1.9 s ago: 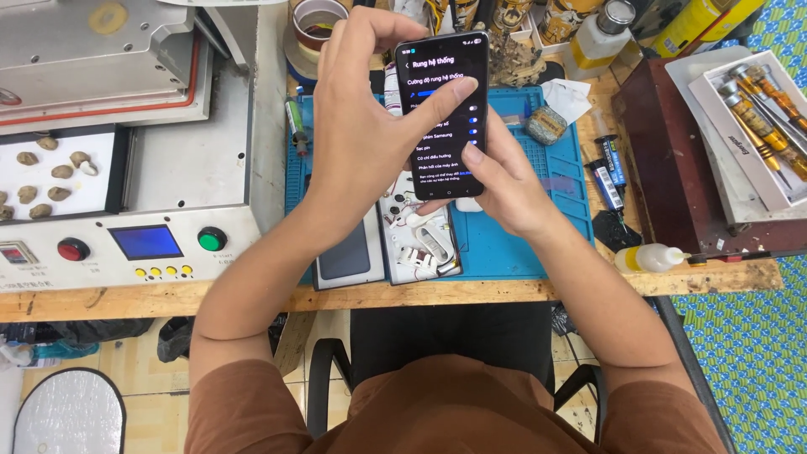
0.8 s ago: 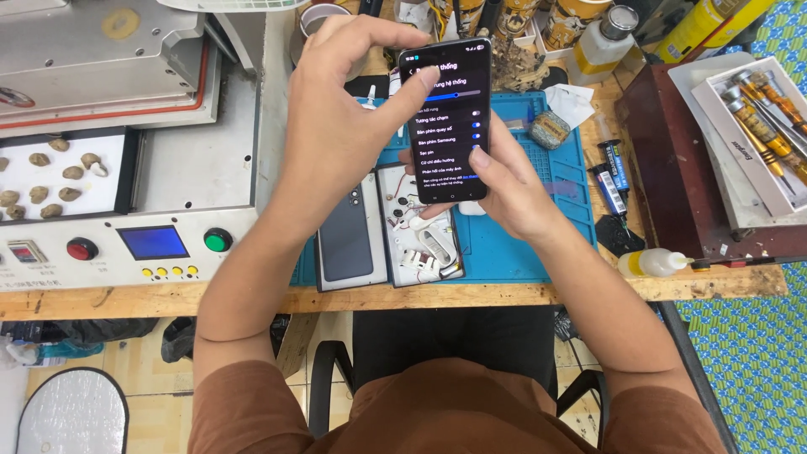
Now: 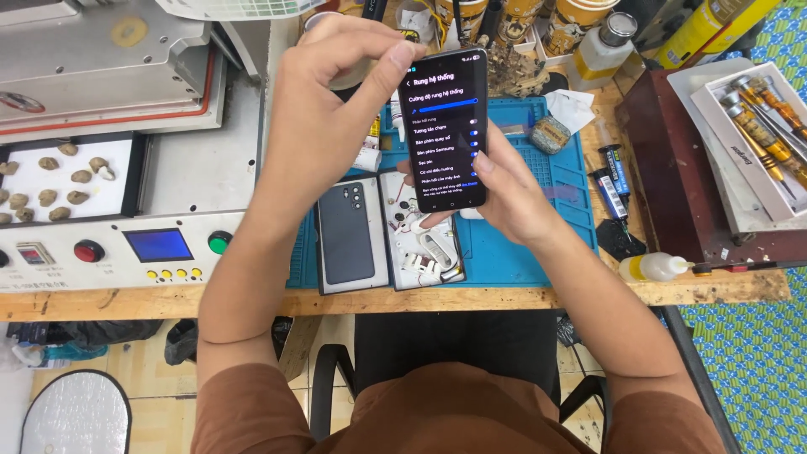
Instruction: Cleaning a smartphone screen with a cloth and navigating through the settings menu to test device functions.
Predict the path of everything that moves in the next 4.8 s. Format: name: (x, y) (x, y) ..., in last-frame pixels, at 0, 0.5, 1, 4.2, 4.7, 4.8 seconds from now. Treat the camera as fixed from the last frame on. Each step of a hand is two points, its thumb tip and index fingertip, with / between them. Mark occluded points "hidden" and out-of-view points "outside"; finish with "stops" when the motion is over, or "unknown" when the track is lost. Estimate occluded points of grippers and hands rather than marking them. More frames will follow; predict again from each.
right hand: (473, 160)/(442, 105) (475, 159)/(442, 107) (477, 157)/(439, 108) (451, 153)/(441, 116) (443, 165)/(440, 119) (452, 160)/(441, 117)

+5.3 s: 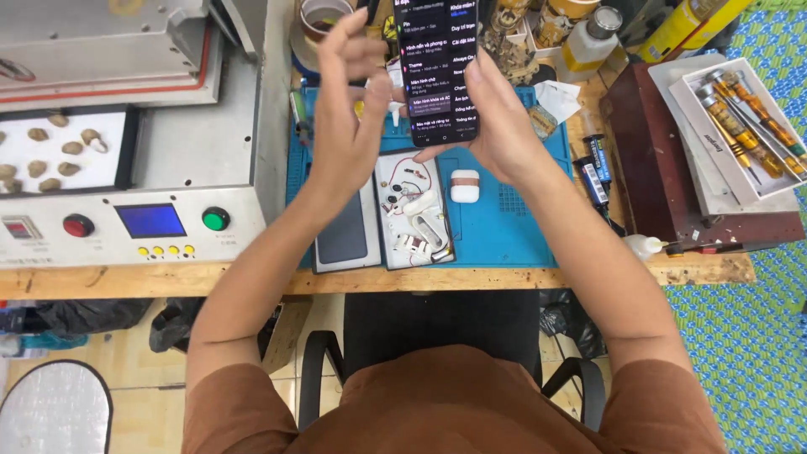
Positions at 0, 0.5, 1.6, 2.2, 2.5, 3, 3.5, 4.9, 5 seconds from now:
black smartphone: (439, 67) (425, 96) (450, 110) (451, 111) (448, 114) (452, 114) (445, 109) (437, 101) (435, 97)
left hand: (383, 86)/(359, 25) (448, 165)/(384, 76) (457, 182)/(402, 97) (456, 182)/(404, 98) (464, 189)/(405, 102) (461, 187)/(404, 101) (454, 182)/(395, 92) (453, 177)/(389, 89) (452, 175)/(382, 80)
right hand: (467, 73)/(433, 45) (449, 109)/(436, 76) (482, 82)/(464, 121) (486, 79)/(480, 129) (486, 84)/(486, 131) (479, 83)/(472, 125) (493, 79)/(470, 128) (422, 136)/(446, 88) (424, 143)/(441, 82)

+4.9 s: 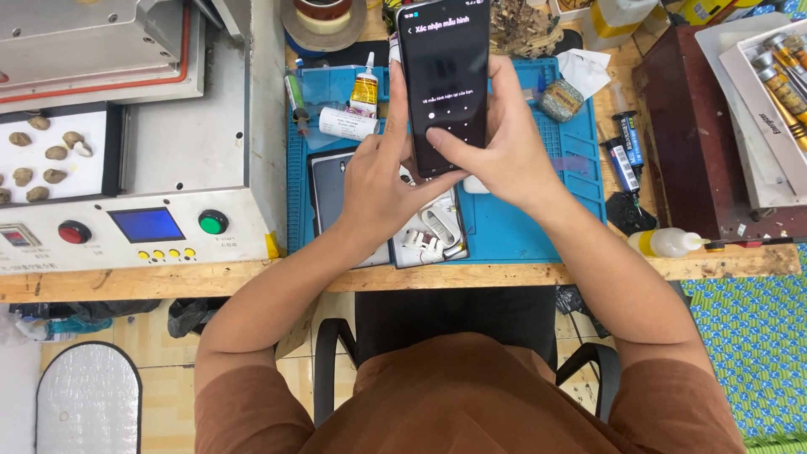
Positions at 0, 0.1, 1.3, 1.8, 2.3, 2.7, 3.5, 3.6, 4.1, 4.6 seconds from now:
left hand: (465, 172)/(390, 77) (465, 170)/(382, 67) (466, 169)/(380, 61) stops
right hand: (430, 131)/(456, 74) (432, 140)/(450, 67) (465, 114)/(448, 59) (461, 117)/(447, 61) (462, 112)/(451, 70) (461, 115)/(453, 70) (454, 122)/(450, 67) (455, 117)/(449, 64) (449, 134)/(448, 60) (456, 121)/(446, 57)

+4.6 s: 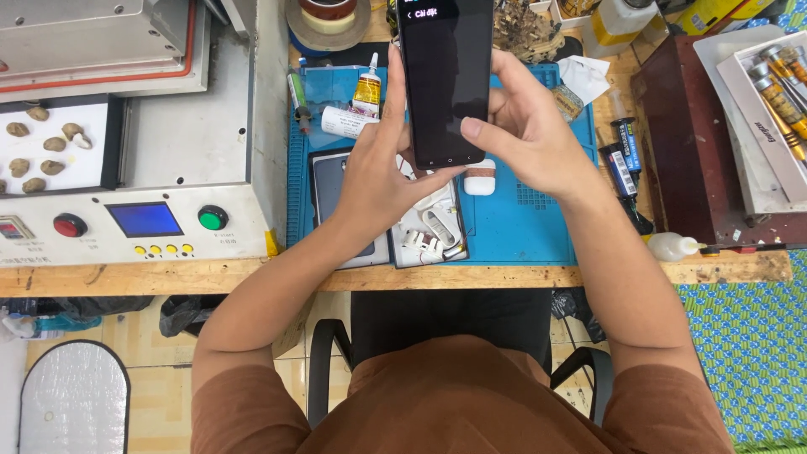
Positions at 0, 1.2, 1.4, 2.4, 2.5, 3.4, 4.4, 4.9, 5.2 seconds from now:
right hand: (462, 123)/(453, 59) (461, 123)/(449, 72) (463, 122)/(449, 66) (459, 129)/(448, 67) (459, 128)/(449, 67) (444, 135)/(447, 65) (439, 147)/(442, 63) (462, 152)/(446, 58) (457, 161)/(445, 58)

